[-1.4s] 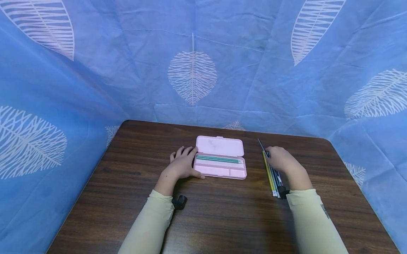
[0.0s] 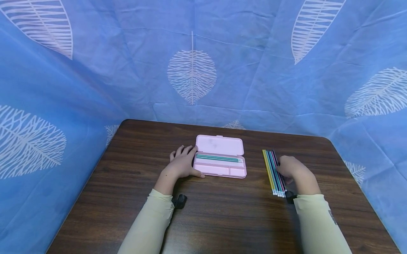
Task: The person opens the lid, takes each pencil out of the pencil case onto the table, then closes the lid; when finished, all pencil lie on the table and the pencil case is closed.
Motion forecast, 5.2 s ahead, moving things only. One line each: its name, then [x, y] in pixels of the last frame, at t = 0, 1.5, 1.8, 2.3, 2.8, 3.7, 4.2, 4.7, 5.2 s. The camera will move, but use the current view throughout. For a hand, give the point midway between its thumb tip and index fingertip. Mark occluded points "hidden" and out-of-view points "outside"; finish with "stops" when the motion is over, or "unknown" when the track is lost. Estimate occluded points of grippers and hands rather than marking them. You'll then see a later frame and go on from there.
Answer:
teal pencil: [219, 159] [219, 159] [217, 159] [216, 160] [216, 160] [217, 160] [218, 158] [226, 156] [241, 153]
right hand: [283, 169] [225, 160] [224, 160] [223, 161] [224, 162] [225, 162] [224, 160] [228, 156] [244, 152]

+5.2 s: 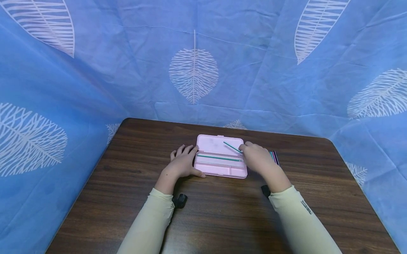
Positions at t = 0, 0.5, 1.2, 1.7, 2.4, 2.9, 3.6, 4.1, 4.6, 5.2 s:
teal pencil: [242, 153] [259, 158] [283, 170] stops
right hand: [246, 152] [262, 157] [288, 169] [288, 170] [287, 172] [281, 163] [241, 154] [224, 157] [222, 157] [220, 157]

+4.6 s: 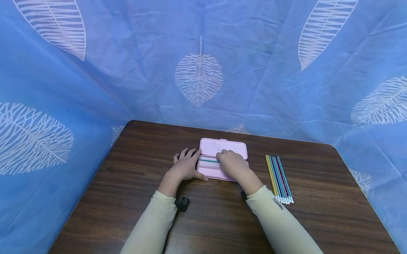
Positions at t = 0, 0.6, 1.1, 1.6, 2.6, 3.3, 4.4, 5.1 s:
teal pencil: [221, 162] [221, 164] [221, 163] [222, 162] [237, 154] [269, 157] [292, 179] [289, 178]
right hand: [225, 161] [223, 161] [224, 160] [224, 159] [240, 153] [271, 155] [295, 177] [293, 173]

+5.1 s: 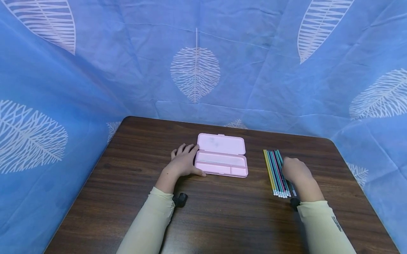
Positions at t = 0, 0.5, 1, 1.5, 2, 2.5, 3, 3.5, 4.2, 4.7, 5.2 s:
teal pencil: [220, 163] [220, 163] [220, 163] [220, 163] [220, 163] [216, 163] [217, 163] [217, 162] [223, 163] [243, 156] [269, 162]
right hand: [290, 167] [289, 170] [277, 157] [245, 158] [223, 165] [220, 165] [219, 164] [218, 163] [221, 161] [241, 152] [266, 154]

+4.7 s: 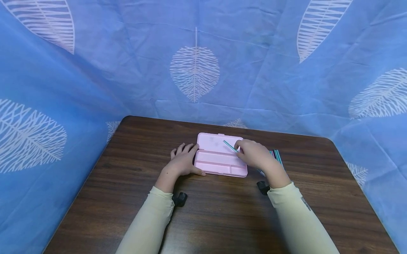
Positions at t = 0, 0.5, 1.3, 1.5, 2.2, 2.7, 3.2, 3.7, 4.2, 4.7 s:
teal pencil: [242, 156] [268, 162] [288, 169] stops
right hand: [241, 152] [266, 154] [290, 161] [291, 164] [289, 163] [265, 147] [228, 133] stops

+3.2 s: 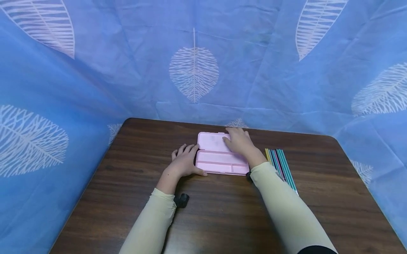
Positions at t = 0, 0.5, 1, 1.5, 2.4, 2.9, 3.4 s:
right hand: [230, 133] [227, 134] [228, 133] [227, 131] [223, 159] [222, 166] [222, 166]

